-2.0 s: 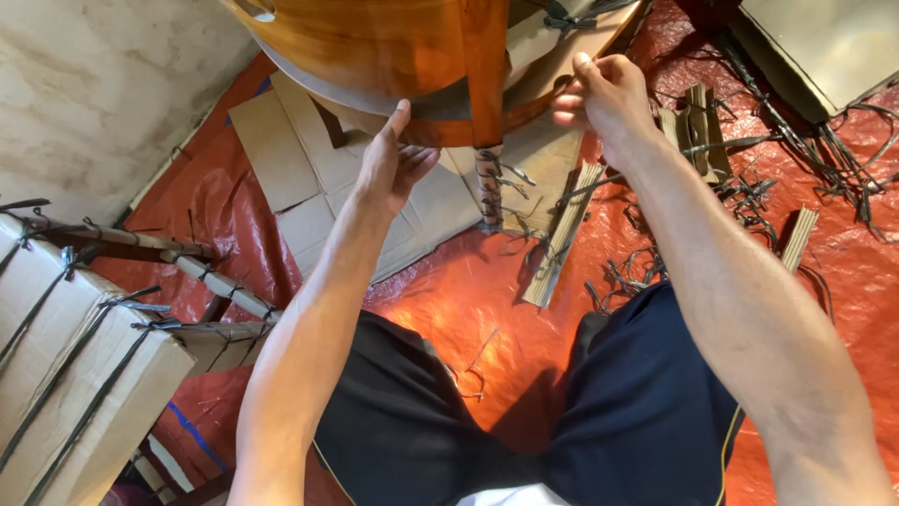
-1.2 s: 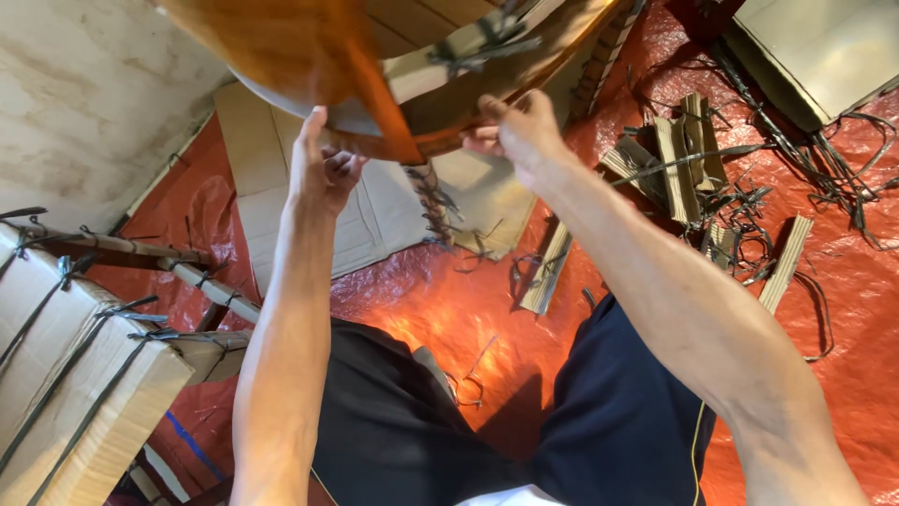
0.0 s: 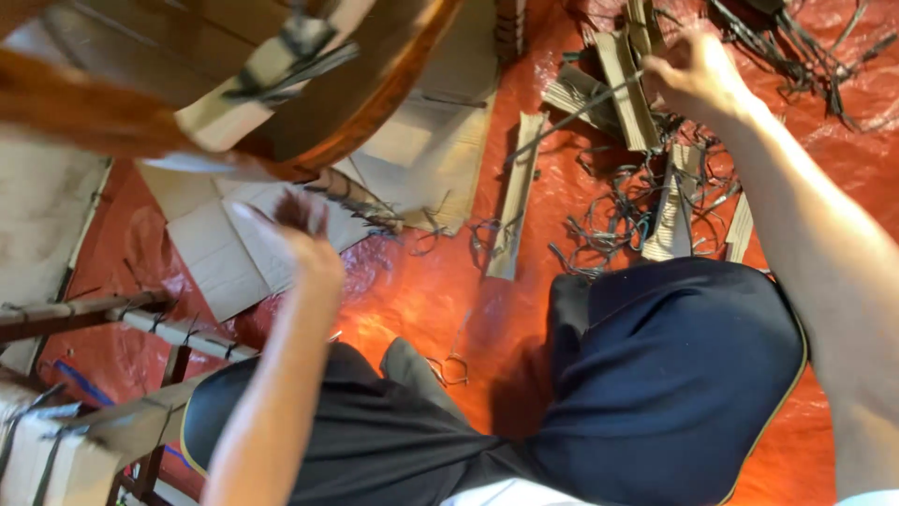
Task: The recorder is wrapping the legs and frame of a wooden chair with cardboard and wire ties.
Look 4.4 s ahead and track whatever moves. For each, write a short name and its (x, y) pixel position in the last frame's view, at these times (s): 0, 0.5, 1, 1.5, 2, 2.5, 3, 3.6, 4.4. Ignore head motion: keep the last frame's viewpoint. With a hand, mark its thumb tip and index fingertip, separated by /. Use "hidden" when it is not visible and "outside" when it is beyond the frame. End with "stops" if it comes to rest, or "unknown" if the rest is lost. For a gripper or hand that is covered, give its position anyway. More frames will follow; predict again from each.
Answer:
long curled cardboard strip: (515, 194) (531, 166) (598, 177) stops
wide pale cardboard strip: (625, 89) (625, 89) (625, 89) (625, 89) (638, 111) (571, 133) (443, 176) (434, 97) (459, 92)
short ribbed cardboard piece: (674, 204) (675, 205) (659, 196) (651, 185) stops
left hand: (237, 204)/(289, 204) (520, 227)/(475, 222) (560, 236)/(544, 220) (524, 259)/(517, 249) (511, 261)/(507, 249) (570, 217)/(558, 162) (439, 184)/(432, 165) (321, 139)/(310, 141) (353, 146)/(349, 115)
right hand: (643, 66)/(654, 62) (654, 180)/(702, 155) (670, 151)/(689, 141) (655, 184)/(667, 159) (663, 145)/(675, 138) (653, 104)/(656, 83) (479, 137)/(474, 126) (562, 47)/(561, 46) (592, 7)/outside

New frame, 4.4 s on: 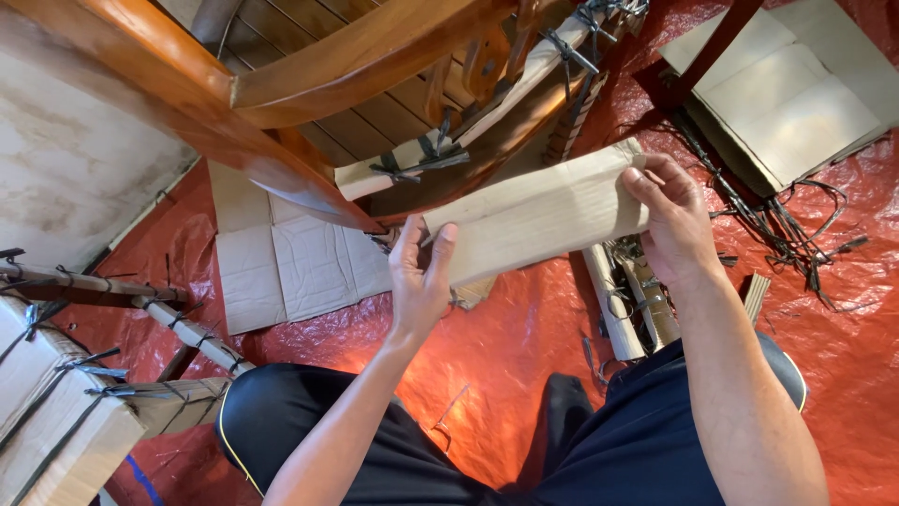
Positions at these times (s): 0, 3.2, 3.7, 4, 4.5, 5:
wide pale cardboard strip: (534, 214) outside (565, 133) (575, 182) (586, 232) (591, 297)
left hand: (451, 230)/(450, 208) outside (467, 77)/(453, 9) (479, 93)/(441, 98) (744, 337)/(760, 316) (784, 323)/(804, 302)
right hand: (628, 175)/(627, 169) outside (462, 26)/(463, 9) unknown

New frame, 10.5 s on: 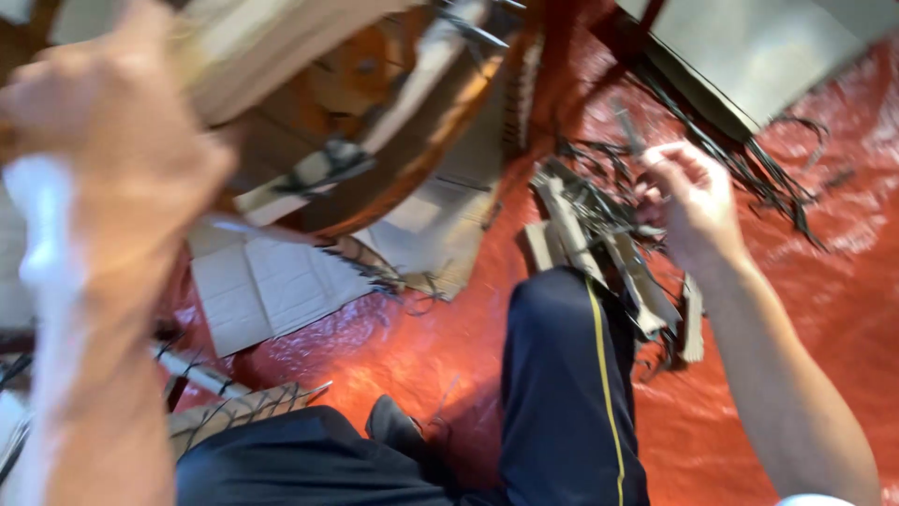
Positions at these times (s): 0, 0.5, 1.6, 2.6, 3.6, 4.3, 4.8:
creased brown cardboard strip: (281, 35) (206, 13) outside outside outside (73, 31) (72, 30)
black plastic tie: (632, 138) (385, 107) (336, 182) (290, 201) (323, 115) (298, 184) (295, 188)
left hand: (205, 121)/(159, 51) (206, 77)/(166, 7) (224, 65)/(181, 11) (227, 60)/(189, 13) (291, 74)/(226, 5) (225, 85)/(236, 44) (237, 46)/(217, 32)
right hand: (649, 159)/(643, 162) (418, 115)/(415, 129) (303, 69)/(296, 52) (213, 18)/(254, 79) (295, 25)/(292, 73) (231, 47)/(234, 82) (236, 41)/(230, 90)

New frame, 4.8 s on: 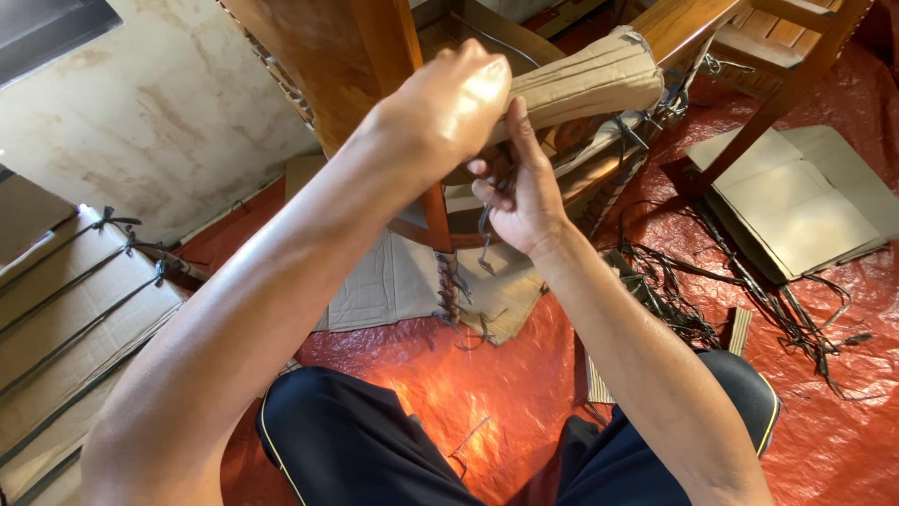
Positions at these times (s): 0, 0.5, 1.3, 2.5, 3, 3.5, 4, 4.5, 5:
black plastic tie: (492, 197) (495, 212) (501, 122) (508, 119) (505, 121) (500, 110) (497, 121) (519, 129) (495, 92)
left hand: (501, 103)/(486, 92) (461, 89)/(476, 58) (459, 110)/(462, 94) (481, 98)/(499, 87) (480, 83)/(492, 48) (479, 51)/(476, 35) (479, 73)/(504, 23) (481, 63)/(495, 32) (463, 75)/(448, 76)
right hand: (527, 102)/(487, 125) (505, 121)/(482, 153) (500, 109)/(477, 97) unknown

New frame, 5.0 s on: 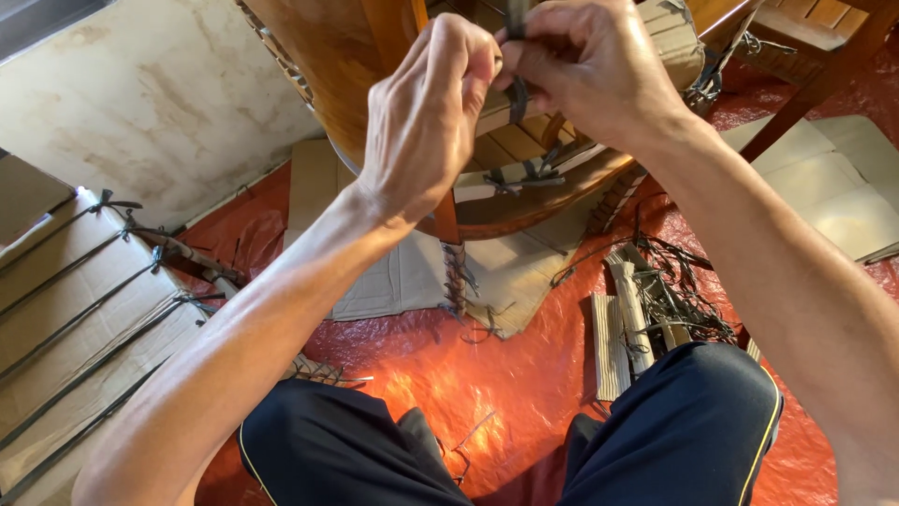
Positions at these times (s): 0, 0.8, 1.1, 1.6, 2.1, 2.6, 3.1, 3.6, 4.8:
black plastic tie: (517, 77) (518, 81) (522, 85) (525, 89) (530, 105) (526, 101) (508, 80) (516, 86) (508, 74)
left hand: (485, 58)/(469, 58) (463, 100)/(468, 41) (460, 74)/outside (498, 56)/(523, 25) (504, 59)/(518, 31) (495, 39)/(499, 37) (487, 116)/(515, 139) (511, 135)/(520, 163) (508, 130)/(522, 147)
right hand: (506, 49)/(497, 55) (519, 25)/(515, 63) (531, 52)/(524, 66) (545, 74)/(551, 60) (550, 57)/(549, 63) (529, 144)/(537, 143) (503, 48)/(524, 55) (521, 15)/(518, 35) (523, 66)/(524, 65)

